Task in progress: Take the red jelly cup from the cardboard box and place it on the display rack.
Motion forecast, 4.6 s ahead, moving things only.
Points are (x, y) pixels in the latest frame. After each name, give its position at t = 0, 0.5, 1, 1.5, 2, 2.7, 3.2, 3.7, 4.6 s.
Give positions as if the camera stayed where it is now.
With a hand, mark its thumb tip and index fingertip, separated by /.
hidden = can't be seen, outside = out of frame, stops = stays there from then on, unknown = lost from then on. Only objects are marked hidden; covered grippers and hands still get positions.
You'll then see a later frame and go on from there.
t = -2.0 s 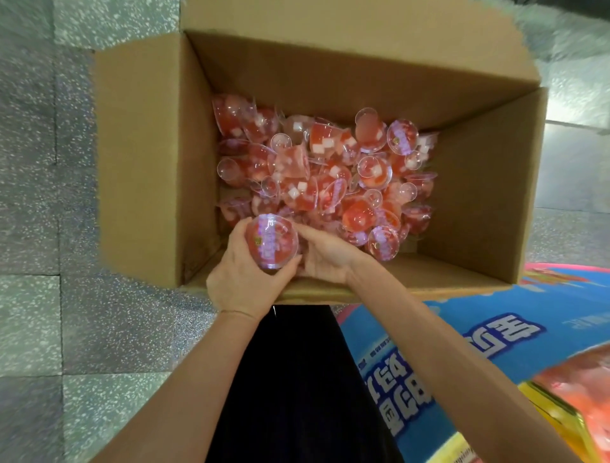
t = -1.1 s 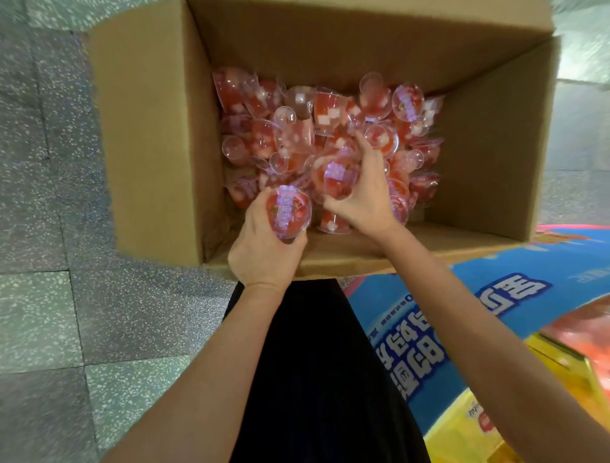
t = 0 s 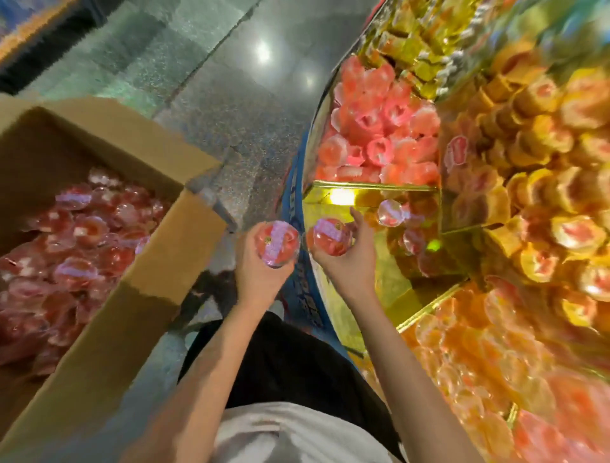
red jelly cup: (276, 243) (355, 245) (361, 252) (373, 269) (407, 266) stops
red jelly cup: (331, 236) (395, 243) (392, 237) (397, 240) stops
left hand: (297, 259)/(273, 225) (367, 264)/(350, 232) (371, 266)/(358, 232) (377, 282)/(365, 240) (375, 282)/(354, 251) (298, 241)/(304, 230) (114, 287)/(120, 272) (49, 336)/(49, 323) (50, 315)/(21, 335)
right hand: (309, 240)/(350, 209) (383, 246)/(409, 232) (386, 248)/(406, 230) (372, 277)/(367, 280) (398, 265)/(395, 267) (345, 232)/(344, 229) (163, 231)/(154, 238) (88, 276)/(96, 273) (120, 264)/(100, 246)

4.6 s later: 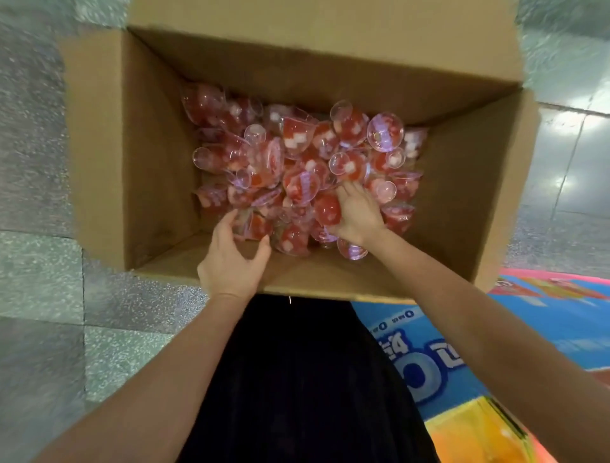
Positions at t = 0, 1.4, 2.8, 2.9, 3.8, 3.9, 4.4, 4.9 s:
red jelly cup: (328, 208) (267, 243) outside outside outside outside outside outside
red jelly cup: (301, 184) (298, 200) outside outside outside stops
left hand: (266, 235)/(234, 208) (280, 259)/(248, 217) outside outside outside outside outside/(508, 452) outside
right hand: (327, 226)/(337, 192) (280, 217)/(307, 176) outside outside outside outside outside outside

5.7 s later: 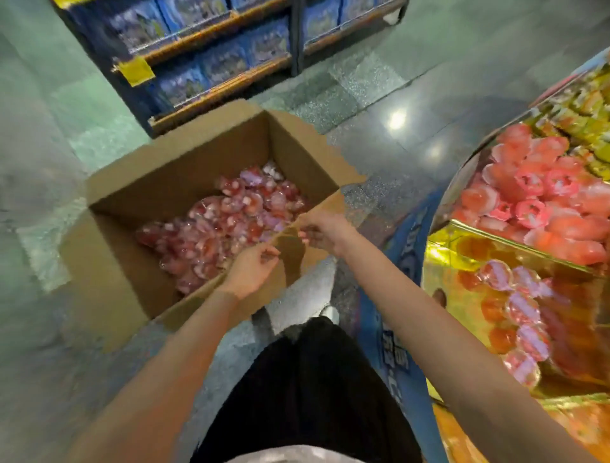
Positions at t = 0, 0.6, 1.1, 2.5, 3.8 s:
red jelly cup: hidden (238, 196) (239, 200) (207, 244) (208, 236)
left hand: (273, 260)/(278, 256) (203, 257)/(200, 250) (215, 253)/(191, 248) (217, 249)/(189, 243) (228, 239)/(202, 229)
right hand: (302, 220)/(301, 220) (255, 214)/(255, 211) (244, 208)/(240, 194) (218, 235)/(214, 257) (259, 208)/(243, 215)

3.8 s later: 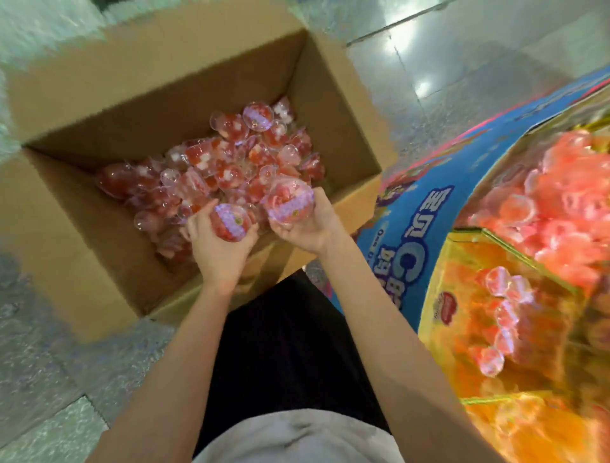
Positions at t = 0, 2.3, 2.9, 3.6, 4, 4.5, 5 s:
red jelly cup: (231, 221) (510, 315) (491, 333) stops
red jelly cup: (289, 200) (488, 304) stops
left hand: (255, 225)/(217, 202) (512, 323)/(503, 304) (490, 331)/(500, 329) (459, 302)/(456, 296) (333, 267)/(340, 262) (234, 234)/(231, 227) (247, 221)/(210, 210)
right hand: (299, 190)/(276, 195) (512, 323)/(493, 319) (480, 339)/(476, 337) (491, 311)/(499, 313) (386, 242)/(385, 243) (301, 200)/(300, 193) (281, 215)/(300, 182)

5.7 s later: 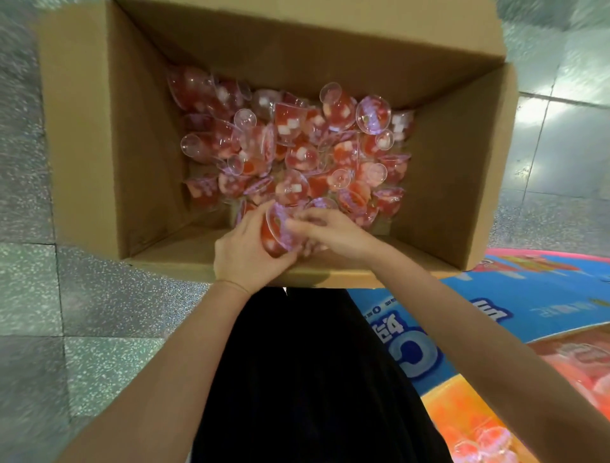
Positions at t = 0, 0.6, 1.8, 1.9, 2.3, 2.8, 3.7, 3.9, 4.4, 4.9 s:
red jelly cup: (279, 228) (275, 226) (441, 372) (458, 421) outside outside outside outside outside hidden
red jelly cup: (322, 205) (323, 209) outside outside outside outside outside outside hidden hidden
left hand: (303, 248)/(275, 201) (297, 236)/(260, 201) (431, 405)/(463, 342) (440, 449)/(489, 400) outside outside outside outside/(443, 447) outside/(436, 459) (423, 455)/(430, 436)
right hand: (287, 221)/(288, 227) (328, 230)/(322, 198) (460, 444)/(512, 456) outside outside outside outside outside outside outside

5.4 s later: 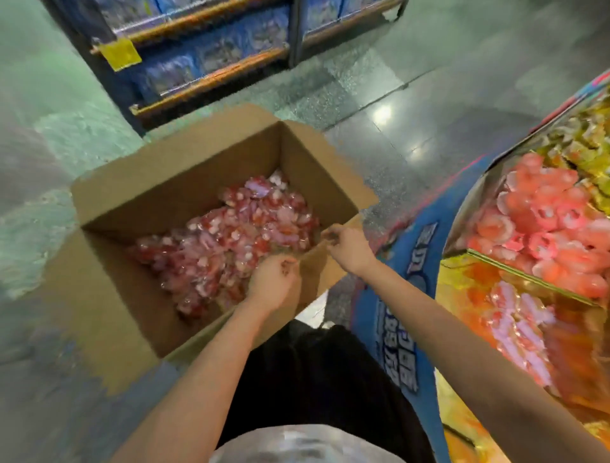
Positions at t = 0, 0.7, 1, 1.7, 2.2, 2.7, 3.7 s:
red jelly cup: hidden (283, 232) (283, 236) (220, 271) (224, 274) (225, 271) (471, 243)
red jelly cup: hidden (252, 264) (252, 264) (252, 264) (255, 271) (254, 258) (557, 261)
left hand: (291, 270)/(295, 261) (238, 271)/(222, 267) (249, 263)/(202, 257) (238, 270)/(196, 271) (235, 277)/(206, 272) (239, 271)/(212, 264) (483, 264)/(465, 227)
right hand: (329, 245)/(322, 238) (278, 235)/(276, 225) (286, 232)/(279, 225) (266, 264)/(267, 260) (247, 275)/(259, 266) (253, 261)/(270, 255) (510, 270)/(533, 253)

